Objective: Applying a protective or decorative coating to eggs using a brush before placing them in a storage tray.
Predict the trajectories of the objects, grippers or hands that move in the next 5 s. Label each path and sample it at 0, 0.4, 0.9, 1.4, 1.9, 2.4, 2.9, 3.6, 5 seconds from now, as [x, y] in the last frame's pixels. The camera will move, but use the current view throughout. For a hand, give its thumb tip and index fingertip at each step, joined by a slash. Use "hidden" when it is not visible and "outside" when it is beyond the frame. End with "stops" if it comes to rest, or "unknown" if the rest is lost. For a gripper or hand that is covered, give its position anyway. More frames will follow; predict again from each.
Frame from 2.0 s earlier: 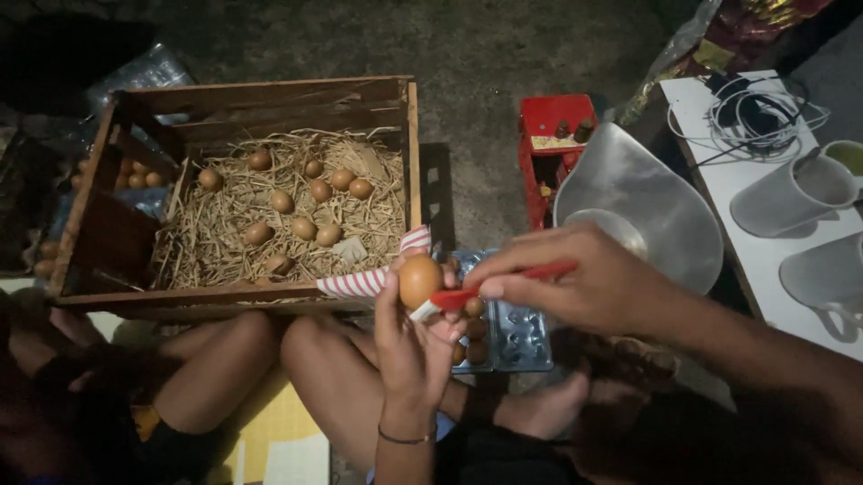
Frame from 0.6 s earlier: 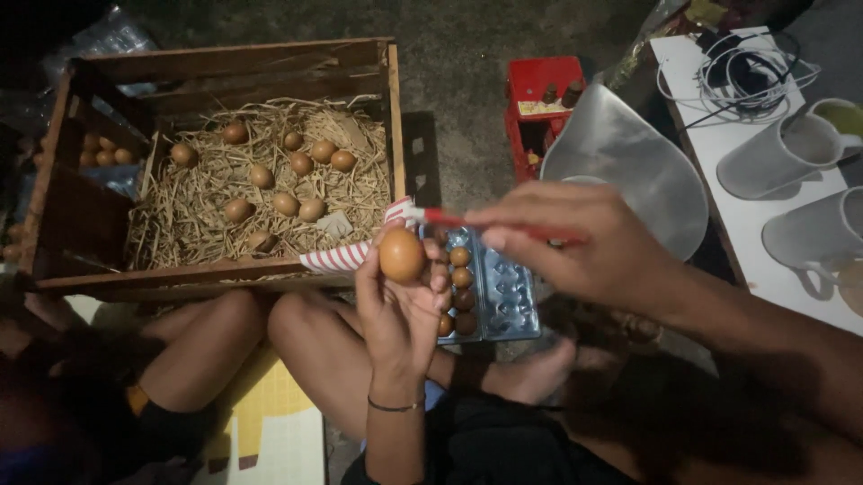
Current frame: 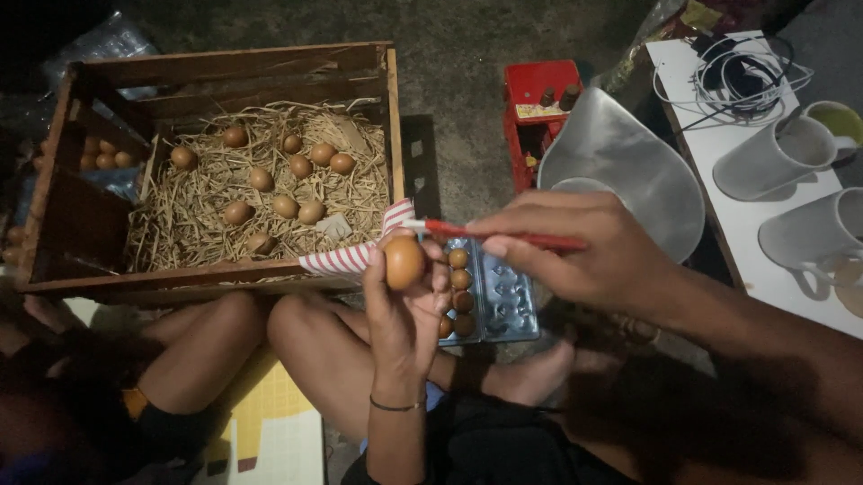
red brush with white bristles: [496, 234] [482, 300] [497, 247] [483, 279] [480, 295] [496, 254] [501, 239] [499, 245] [491, 278]
left hand: [372, 249]/[407, 231] [363, 250]/[393, 225] [380, 253]/[401, 225] [356, 258]/[406, 230] [361, 251]/[404, 226] [376, 253]/[405, 225] stops
right hand: [495, 256]/[473, 237] [487, 316]/[462, 306] [494, 264]/[474, 244] [491, 295]/[461, 280] [487, 313]/[456, 303] [500, 270]/[476, 257] [506, 261]/[480, 239] [504, 269]/[477, 246] [498, 298]/[470, 286]

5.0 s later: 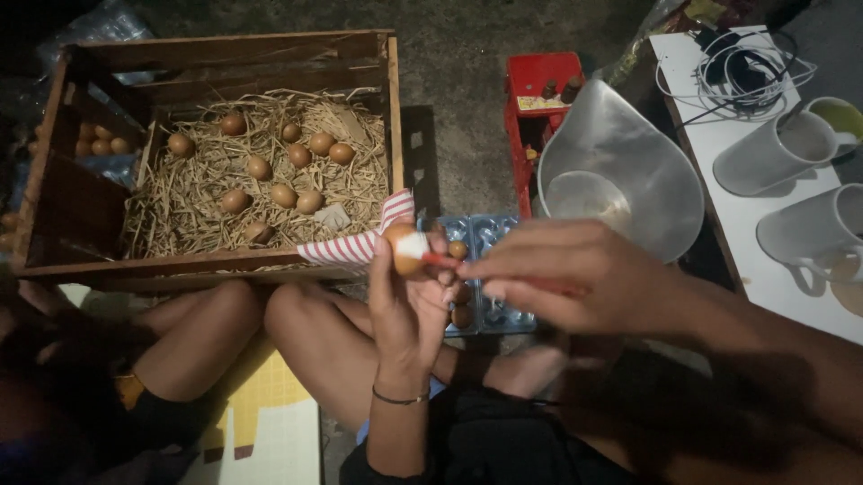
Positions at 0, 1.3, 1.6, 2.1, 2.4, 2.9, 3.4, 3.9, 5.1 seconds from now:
brown egg: [403, 248] [420, 247] [414, 245] [425, 245] [427, 243] stops
red brush with white bristles: [494, 271] [542, 224] [508, 285] [519, 255] [538, 218] [530, 224] [520, 249] [513, 252] [528, 230]
left hand: [377, 240]/[412, 226] [382, 233]/[430, 217] [379, 235]/[416, 218] [398, 237]/[432, 218] [396, 233]/[424, 209] [406, 235]/[427, 212] [407, 235]/[427, 207] [406, 238]/[433, 208] [403, 235]/[439, 211]
right hand: [501, 291]/[472, 278] [531, 244]/[519, 216] [517, 304]/[487, 295] [519, 273]/[497, 256] [534, 236]/[514, 214] [527, 239]/[503, 223] [521, 257]/[488, 256] [515, 264]/[485, 252] [524, 243]/[506, 227]

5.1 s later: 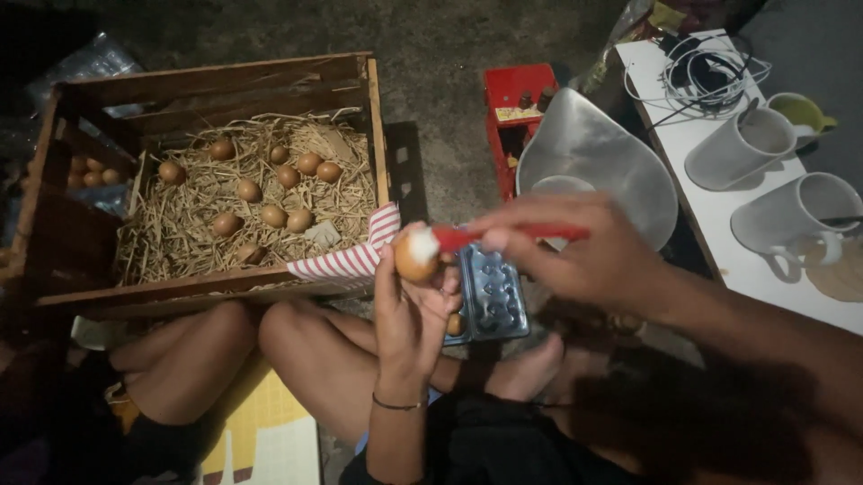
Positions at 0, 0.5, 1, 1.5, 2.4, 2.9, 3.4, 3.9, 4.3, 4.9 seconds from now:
brown egg: [415, 255] [417, 253] [425, 253] [438, 258] [430, 254] [426, 257] [423, 256] stops
red brush with white bristles: [500, 236] [506, 219] [538, 184] [501, 259] [499, 252] [488, 263] [501, 237] [486, 283] [489, 262] [503, 222]
left hand: [386, 248]/[419, 223] [391, 243]/[430, 238] [402, 241]/[419, 228] [413, 251]/[442, 237] [413, 251]/[430, 233] [400, 251]/[425, 223] [399, 256]/[432, 229] [396, 252]/[427, 230] [396, 247]/[430, 229] [395, 246]/[425, 221]
right hand: [497, 248]/[479, 234] [504, 235]/[485, 211] [533, 195]/[518, 173] [503, 272]/[486, 267] [501, 264]/[482, 254] [498, 274]/[468, 267] [506, 246]/[484, 229] [491, 297]/[472, 295] [499, 280]/[479, 272] [504, 239]/[493, 223]

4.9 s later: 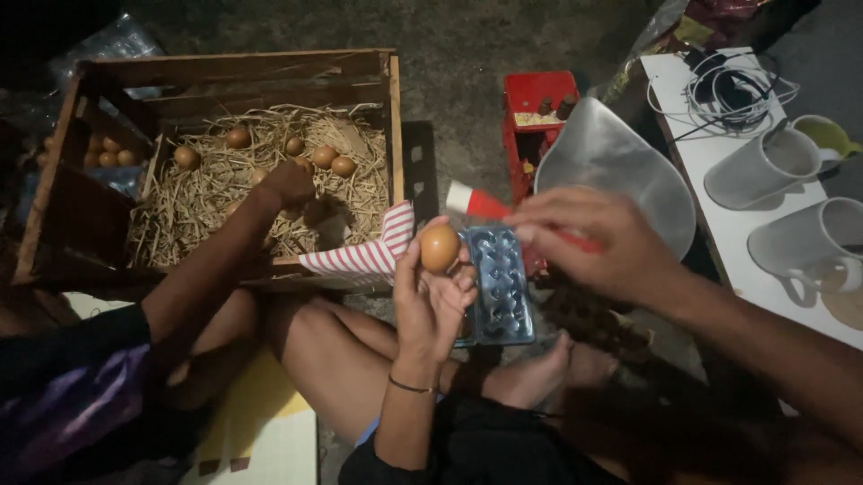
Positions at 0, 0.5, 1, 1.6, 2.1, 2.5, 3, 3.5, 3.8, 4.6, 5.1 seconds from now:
brown egg: [438, 247] [438, 245] [436, 244] [432, 247] [435, 251] [449, 250] [487, 240] [483, 234] hidden hidden hidden
red brush with white bristles: [523, 222] [513, 252] [508, 259] [512, 261] [518, 246] [556, 212] [639, 176] [650, 209] [640, 221] [635, 240] [676, 219]
left hand: [409, 241]/[440, 218] [409, 240]/[438, 221] [407, 240]/[443, 225] [404, 241]/[431, 225] [406, 242]/[440, 229] [439, 243]/[448, 234] [497, 249]/[489, 230] [490, 246]/[473, 229] [470, 246]/[471, 229] stops
right hand: [523, 240]/[513, 223] [514, 262]/[498, 255] [512, 271]/[494, 264] [514, 274]/[494, 269] [519, 260]/[503, 250] [566, 222]/[549, 215] [654, 182]/[652, 170] [668, 207]/[665, 200] [655, 216]/[649, 208] [647, 235]/[641, 233] [696, 209]/[694, 200]

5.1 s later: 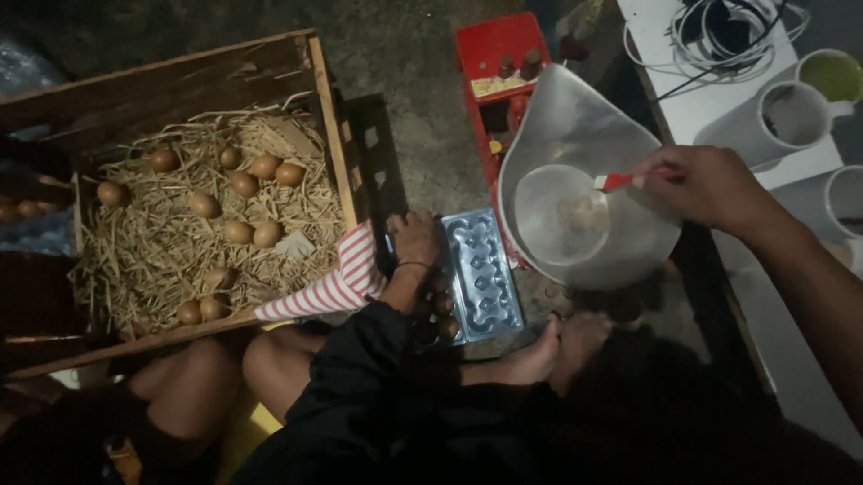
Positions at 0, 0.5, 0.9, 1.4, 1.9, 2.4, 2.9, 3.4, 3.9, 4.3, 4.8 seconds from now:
red brush with white bristles: [639, 178] [642, 172] [590, 158] [601, 144] [597, 134] [597, 143] stops
clear plastic egg carton: [453, 279] [453, 279] [453, 279] [449, 280] [447, 278] [444, 280] [446, 282] [447, 277] [445, 276] [447, 277] [432, 286]
left hand: [429, 228]/[422, 217] [424, 236]/[420, 214] [433, 266]/[408, 241] [417, 302]/[403, 282] [407, 305]/[399, 296] [397, 307]/[402, 309] [393, 307]/[396, 320] [395, 312]/[393, 304] [399, 309]/[387, 303] [399, 310]/[394, 309] [394, 310]/[393, 308]
right hand: [648, 188]/[647, 175] [670, 168]/[670, 158] [631, 142]/[618, 136] [638, 120]/[631, 109] [640, 120]/[638, 106] [490, 330]/[506, 327] [487, 310]/[502, 288] [506, 300]/[514, 290] [499, 299]/[504, 291] [503, 296]/[505, 298] [450, 311]/[456, 295]

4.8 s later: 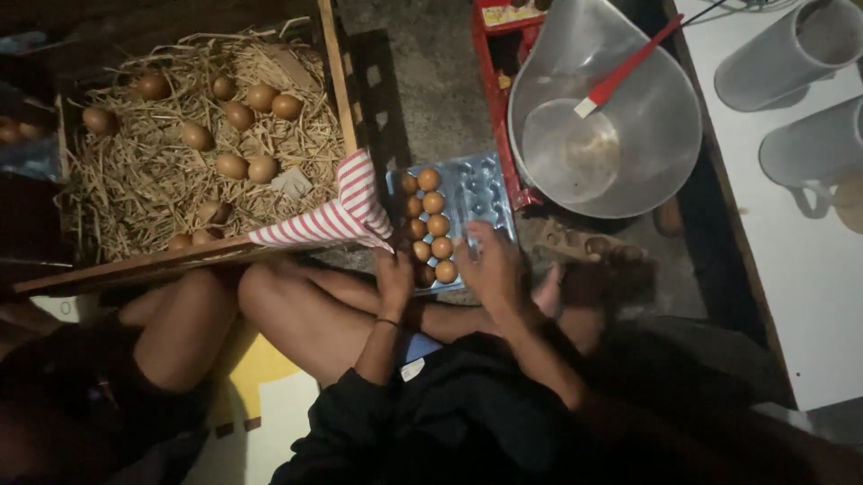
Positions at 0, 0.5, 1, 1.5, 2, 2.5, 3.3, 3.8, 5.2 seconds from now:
left hand: [402, 249]/[401, 248] [398, 249]/[401, 238] [392, 239]/[396, 235] [404, 231]/[397, 239] [404, 232]/[395, 230] [404, 230]/[393, 228] [408, 236]/[397, 225] [403, 246]/[407, 239] [404, 275]/[399, 270]
right hand: [461, 246]/[467, 230] [427, 260]/[429, 237] [425, 253]/[449, 217] [430, 250]/[452, 220] [430, 244]/[454, 221] [431, 245]/[456, 220] [427, 243]/[452, 220] [437, 233]/[455, 217] [421, 167]/[430, 173]

